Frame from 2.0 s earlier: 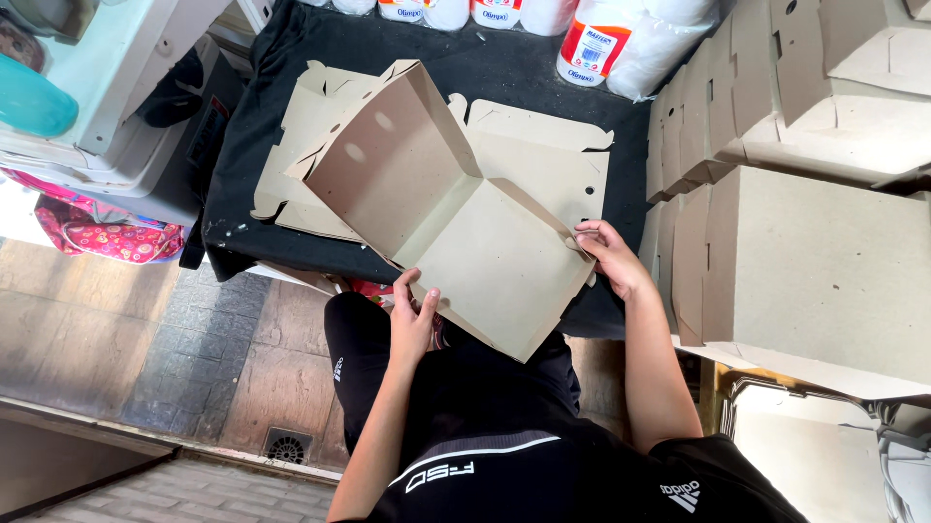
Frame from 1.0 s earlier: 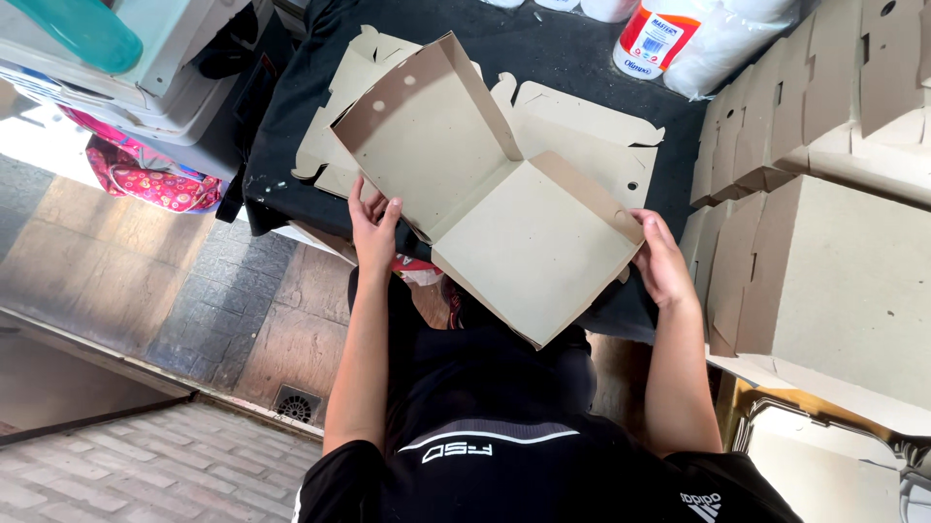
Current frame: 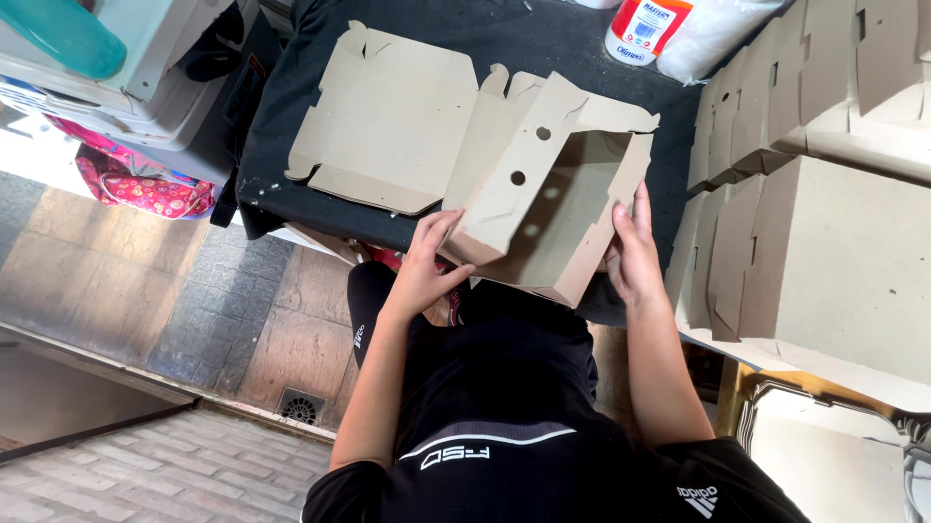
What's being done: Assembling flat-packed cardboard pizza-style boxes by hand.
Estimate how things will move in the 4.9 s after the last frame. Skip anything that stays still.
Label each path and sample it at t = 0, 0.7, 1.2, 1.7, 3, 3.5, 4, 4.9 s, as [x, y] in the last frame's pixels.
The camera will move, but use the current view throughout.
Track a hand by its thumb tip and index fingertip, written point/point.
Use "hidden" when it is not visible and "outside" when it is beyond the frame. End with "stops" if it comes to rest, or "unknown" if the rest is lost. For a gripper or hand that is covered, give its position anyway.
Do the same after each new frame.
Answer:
brown cardboard box: [550, 192] [545, 197] [550, 194] [560, 197] [577, 216] [585, 262] [612, 234] outside
left hand: [473, 273]/[461, 213] [513, 275]/[520, 230] [517, 265]/[529, 232] [563, 305]/[573, 251] [593, 291]/[610, 257] [536, 252]/[578, 192] [523, 232]/[536, 240] [819, 388]/[872, 285]
right hand: [621, 207]/[639, 176] [601, 225]/[635, 176] [588, 232]/[633, 169] [612, 232]/[647, 180] [593, 315]/[667, 235] [619, 324]/[653, 261] [733, 260]/[770, 237] outside

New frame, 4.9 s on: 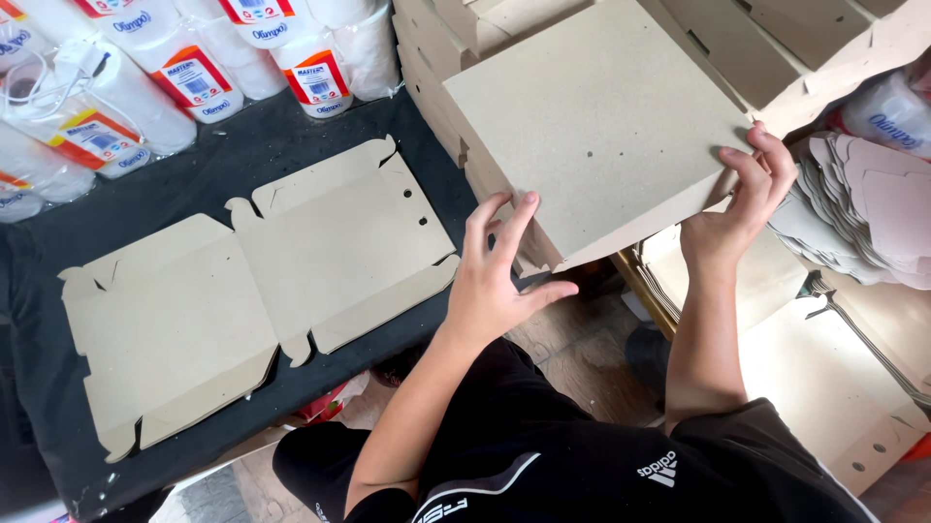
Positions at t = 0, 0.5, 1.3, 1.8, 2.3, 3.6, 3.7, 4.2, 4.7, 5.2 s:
left hand: [577, 289]/[532, 200] [585, 244]/[558, 182] [567, 243]/[526, 174] [440, 279]/[424, 252] [400, 315]/[394, 286] [431, 293]/[421, 272] [430, 291]/[418, 270] [431, 288]/[412, 271] [427, 273]/[420, 275] [395, 295]/[394, 297]
right hand: [702, 162]/[723, 153] [722, 190]/[721, 136] [606, 226]/[678, 182] [504, 289]/[513, 263] [454, 302]/[441, 281] [461, 276]/[453, 258] [460, 274]/[452, 255] [455, 276]/[450, 256] [451, 275]/[439, 247] [428, 279]/[418, 243]

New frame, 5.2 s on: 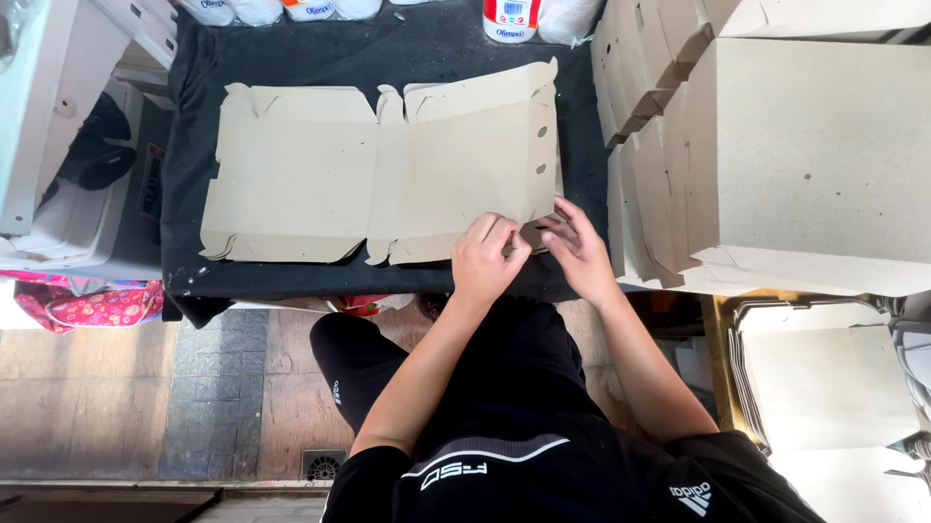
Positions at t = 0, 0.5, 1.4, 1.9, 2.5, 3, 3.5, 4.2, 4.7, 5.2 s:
brown cardboard box: [378, 174] [371, 181] [375, 175] [369, 170] [369, 172] [367, 171] [378, 184] [383, 241] stops
left hand: [513, 235]/[512, 237] [500, 261]/[500, 259] [493, 218]/[494, 208] [493, 247]/[493, 238] [485, 242]/[484, 237] [484, 247]/[490, 242] [463, 254]/[465, 243] [403, 325]/[406, 326] [420, 323]/[422, 321] [434, 329]/[431, 325]
right hand: [546, 236]/[554, 198] [504, 236]/[498, 201] [499, 239]/[520, 202] [493, 235]/[508, 199] [486, 259]/[513, 199] [489, 260]/[511, 204] [487, 258]/[490, 209] [545, 170]/[508, 162] [506, 216]/[496, 188] [504, 235]/[493, 201]

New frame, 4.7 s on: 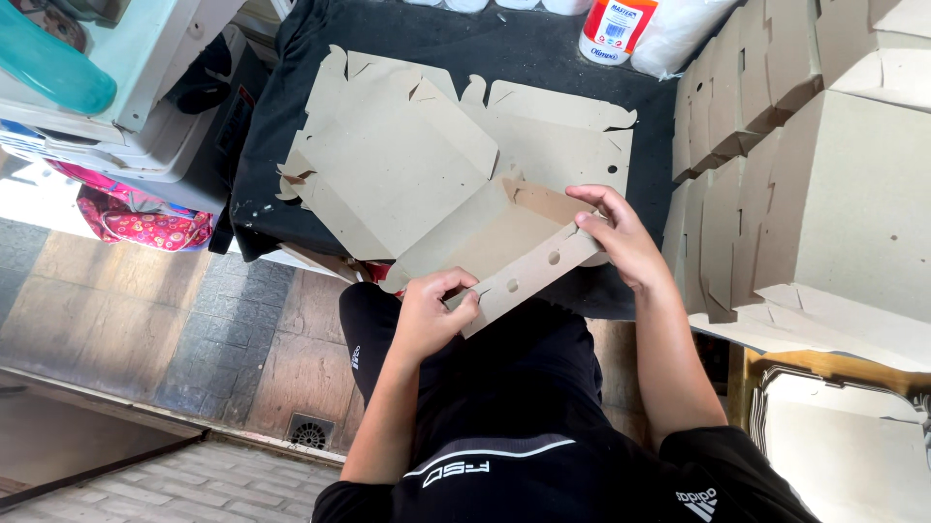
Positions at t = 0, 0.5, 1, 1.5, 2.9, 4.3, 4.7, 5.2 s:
brown cardboard box: [451, 218] [448, 219] [450, 215] [451, 212] [481, 200] [477, 198] [490, 192] [522, 184]
left hand: [476, 295]/[479, 294] [487, 305]/[485, 300] [484, 298]/[485, 293] [500, 303]/[499, 298] [464, 274]/[466, 272] [528, 244]/[525, 247] [534, 249]/[534, 235] [468, 295]/[482, 273]
right hand: [579, 215]/[574, 188] [574, 232]/[570, 199] [591, 203]/[582, 186] [584, 219]/[583, 183] [675, 193]/[669, 162] [529, 248]/[551, 202] [527, 240]/[550, 200] [557, 227]/[572, 208]

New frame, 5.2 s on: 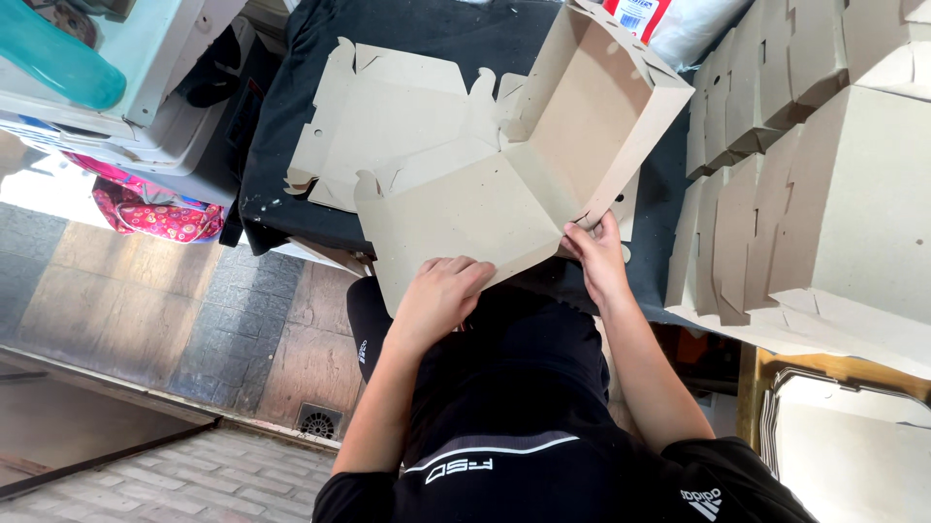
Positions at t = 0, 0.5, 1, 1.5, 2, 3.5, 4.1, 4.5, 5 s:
brown cardboard box: [531, 182] [551, 180] [528, 182] [525, 169] [532, 161] [549, 152] [551, 152] [550, 151] [547, 165]
left hand: [474, 294]/[488, 272] [423, 324]/[439, 299] [406, 275]/[404, 277] [478, 251]/[471, 239] [519, 224]/[523, 204] [536, 230]/[565, 218] [557, 213]/[574, 194] [556, 219]/[564, 201] [515, 227]/[442, 185]
right hand: [566, 226]/[582, 206] [588, 211]/[598, 198] [580, 224]/[609, 215] [564, 256]/[576, 234] [567, 246]/[554, 233] [565, 220]/[562, 230] [559, 222]/[559, 233] [559, 228]/[557, 236] [513, 260]/[507, 252]

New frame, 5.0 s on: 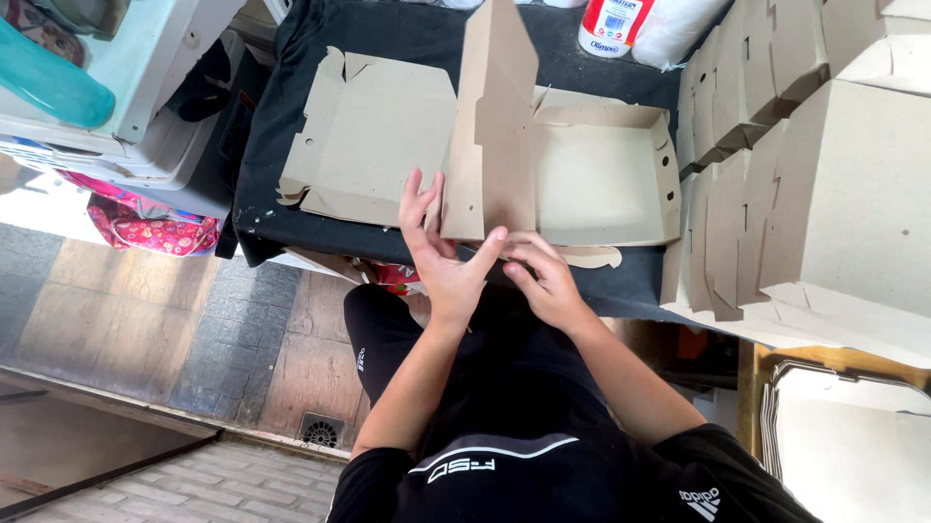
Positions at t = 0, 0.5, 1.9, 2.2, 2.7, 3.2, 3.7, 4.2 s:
brown cardboard box: [535, 167] [503, 174] [494, 240] [498, 240] [500, 239] [501, 236] [502, 236] [511, 227]
left hand: [505, 229]/[430, 190] [424, 227]/[367, 207] [374, 221]/[369, 169] [384, 214]/[381, 165] [397, 213]/[396, 165] [412, 212]/[408, 163] [413, 192]/[387, 139] [523, 241]/[526, 222]
right hand: [505, 262]/[499, 255] [473, 274]/[460, 253] [621, 133]/[619, 113] [641, 124]/[645, 120] [633, 140]/[612, 129] [613, 157]/[623, 111] [600, 150]/[610, 104] [593, 156]/[598, 111]

